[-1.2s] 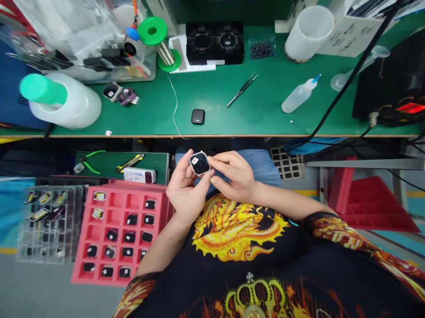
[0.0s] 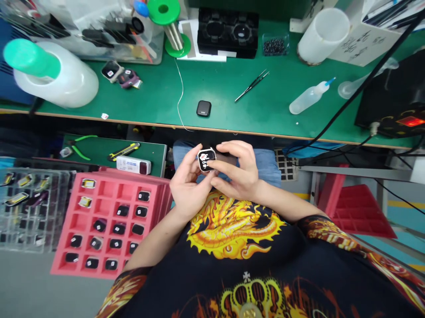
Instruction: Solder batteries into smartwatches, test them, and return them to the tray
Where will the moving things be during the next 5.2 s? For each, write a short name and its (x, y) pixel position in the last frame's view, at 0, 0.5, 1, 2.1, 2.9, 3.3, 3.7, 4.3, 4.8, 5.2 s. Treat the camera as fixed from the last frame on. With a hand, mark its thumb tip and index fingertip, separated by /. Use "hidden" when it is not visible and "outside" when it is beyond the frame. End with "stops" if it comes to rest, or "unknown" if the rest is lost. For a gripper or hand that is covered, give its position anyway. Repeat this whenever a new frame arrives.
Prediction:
left hand: (220, 172)/(200, 146) (221, 174)/(200, 147) (224, 176)/(201, 148) (226, 180)/(205, 150) stops
right hand: (211, 183)/(208, 168) (211, 189)/(209, 174) (212, 184)/(208, 167) (218, 180)/(213, 161) (215, 190)/(213, 174) (215, 184)/(212, 168) (217, 181)/(214, 164) (215, 190)/(212, 175) (216, 187)/(214, 172) (215, 187)/(211, 170)

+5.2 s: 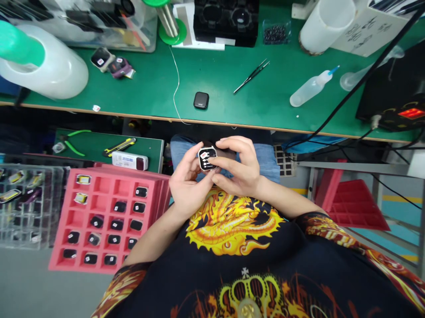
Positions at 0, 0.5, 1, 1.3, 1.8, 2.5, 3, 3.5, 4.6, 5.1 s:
right hand: (213, 181)/(210, 164) (216, 179)/(216, 165) (216, 178)/(214, 164) (215, 178)/(214, 164) (215, 178)/(215, 163) (213, 181)/(212, 165) (212, 184)/(211, 166) (214, 183)/(213, 166) (208, 190)/(206, 171) (209, 195)/(205, 168)

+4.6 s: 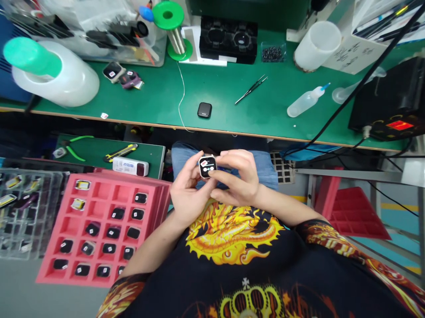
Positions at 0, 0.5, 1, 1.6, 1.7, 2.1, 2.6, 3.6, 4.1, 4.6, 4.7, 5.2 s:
white smartwatch with wired battery: (208, 167) (209, 166) (210, 164) (212, 164) (212, 164) (211, 163) (209, 160) (199, 157) (202, 155) (221, 146) (230, 139) (235, 120)
left hand: (223, 180)/(203, 152) (223, 178)/(204, 151) (223, 177)/(206, 149) (224, 175)/(207, 150) (224, 175)/(207, 150) (225, 175)/(207, 149) (224, 176)/(205, 150) (214, 168)/(189, 142) (218, 165)/(201, 138) unknown
right hand: (211, 196)/(209, 177) (211, 200)/(208, 174) (215, 199)/(214, 176) (212, 200)/(210, 173) (214, 200)/(212, 172) (215, 199)/(214, 174) (222, 193)/(219, 171) (214, 189)/(213, 159) (215, 167)/(217, 141) (220, 169)/(223, 133) (227, 157)/(230, 130) (246, 136)/(236, 128)

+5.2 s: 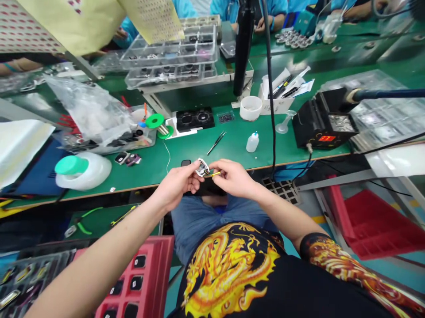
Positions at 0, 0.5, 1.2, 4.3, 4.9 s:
white smartwatch with wired battery: (203, 168) (203, 169) (212, 166) (212, 157) (210, 161)
black tweezers: (216, 143) (216, 143) (216, 143) hidden (183, 160)
blue-handled soldering iron: (375, 95) (375, 95) (375, 95) (233, 148) (218, 154)
left hand: (203, 162)/(204, 175) (205, 170)/(203, 172) (218, 178)/(217, 182) unknown
right hand: (216, 176)/(206, 173) (217, 162)/(209, 160) (215, 152)/(207, 150) (220, 164)/(222, 141) (211, 169)/(209, 146)

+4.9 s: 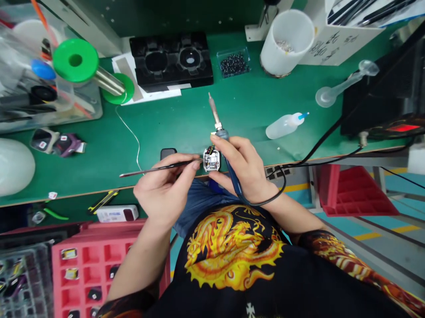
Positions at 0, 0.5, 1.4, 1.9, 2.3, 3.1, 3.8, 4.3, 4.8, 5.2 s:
black tweezers: (161, 167) (172, 167) (168, 163) (168, 163) (168, 159) (169, 151) stops
blue-handled soldering iron: (224, 146) (223, 143) (225, 143) (211, 150) (232, 146) (250, 169) (248, 165) (244, 165) (244, 166) (248, 165)
right hand: (213, 170)/(210, 137) (213, 170)/(209, 138) (212, 174)/(212, 139) (213, 170)/(197, 150) (225, 166)/(219, 141) (236, 172)/(230, 171) (234, 169)/(228, 168) (231, 169)/(226, 169) (231, 170)/(226, 170) (235, 167)/(230, 168)

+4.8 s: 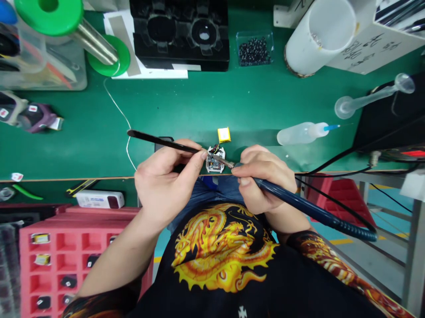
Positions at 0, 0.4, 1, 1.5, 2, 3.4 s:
right hand: (238, 177)/(234, 178) (245, 176)/(240, 177) (246, 177)/(241, 178) (244, 175)/(239, 176) (241, 175)/(236, 175) (249, 178)/(244, 174)

